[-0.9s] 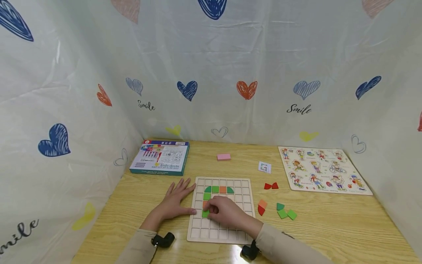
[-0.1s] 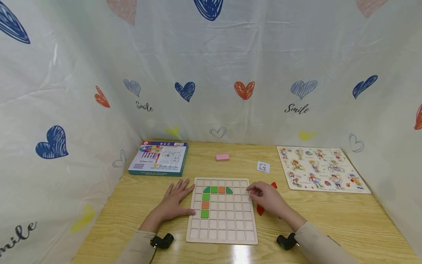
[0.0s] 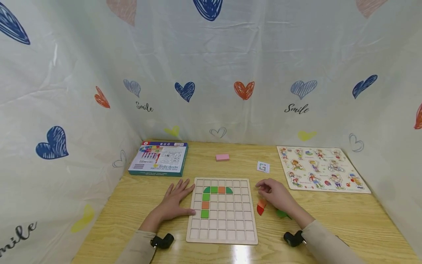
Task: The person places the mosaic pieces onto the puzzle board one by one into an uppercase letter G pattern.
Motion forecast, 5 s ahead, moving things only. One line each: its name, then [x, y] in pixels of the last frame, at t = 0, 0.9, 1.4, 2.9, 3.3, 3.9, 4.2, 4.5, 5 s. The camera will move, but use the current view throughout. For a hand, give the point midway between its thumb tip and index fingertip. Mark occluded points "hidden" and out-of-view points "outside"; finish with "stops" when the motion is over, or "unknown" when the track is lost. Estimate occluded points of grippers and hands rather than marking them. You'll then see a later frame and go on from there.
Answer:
red quarter-circle mosaic piece: [274, 186] [276, 187] [279, 187] [211, 217] [203, 222] stops
right hand: [256, 191] [274, 191] [275, 191] [209, 221] [200, 226] [202, 227] [203, 226] [203, 227] [216, 221]

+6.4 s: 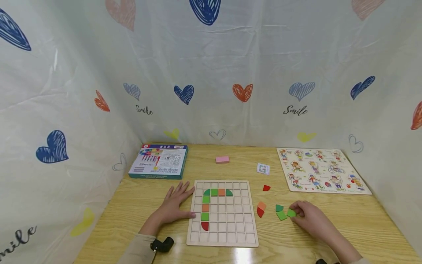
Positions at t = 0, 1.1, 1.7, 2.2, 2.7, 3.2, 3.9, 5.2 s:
light green square mosaic piece: [291, 213] [259, 207] [222, 222] [213, 226] stops
orange square mosaic piece: [262, 206] [262, 206] [262, 206] [262, 206] [262, 206] [264, 205] [266, 204] [228, 222]
right hand: [290, 217] [257, 209] [220, 223] [210, 231] [219, 224] [250, 210] [263, 206] [225, 223]

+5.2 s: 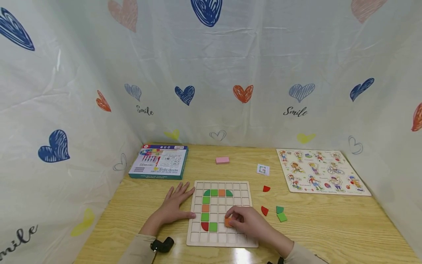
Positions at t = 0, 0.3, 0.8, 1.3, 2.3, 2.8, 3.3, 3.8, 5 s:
dark green quarter-circle mosaic piece: [280, 209] [280, 209] [280, 209] [280, 209] [279, 207] [275, 207] [275, 207] [266, 204] [230, 227]
right hand: [225, 223] [219, 227] [219, 230] [240, 216] [279, 208] [278, 209] [273, 210] [265, 206] [228, 229]

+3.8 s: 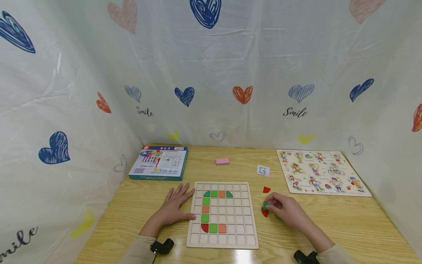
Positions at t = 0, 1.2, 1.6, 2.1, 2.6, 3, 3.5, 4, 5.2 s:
dark green quarter-circle mosaic piece: [266, 205] [230, 228] stops
light green square mosaic piece: [281, 216] [281, 216] [281, 216] [281, 216] [281, 216] [282, 212] [280, 213] [254, 212] [230, 219]
right hand: [265, 207] [228, 230] [227, 231] [240, 224] [272, 214] [278, 215] [279, 216] [253, 212] [241, 214]

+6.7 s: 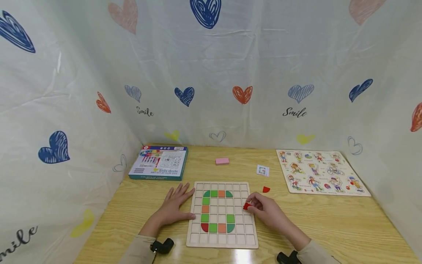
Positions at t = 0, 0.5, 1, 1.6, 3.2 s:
red quarter-circle mosaic piece: [247, 206] [233, 207] [231, 210] stops
right hand: [245, 208] [230, 207] [226, 211] [226, 213] unknown

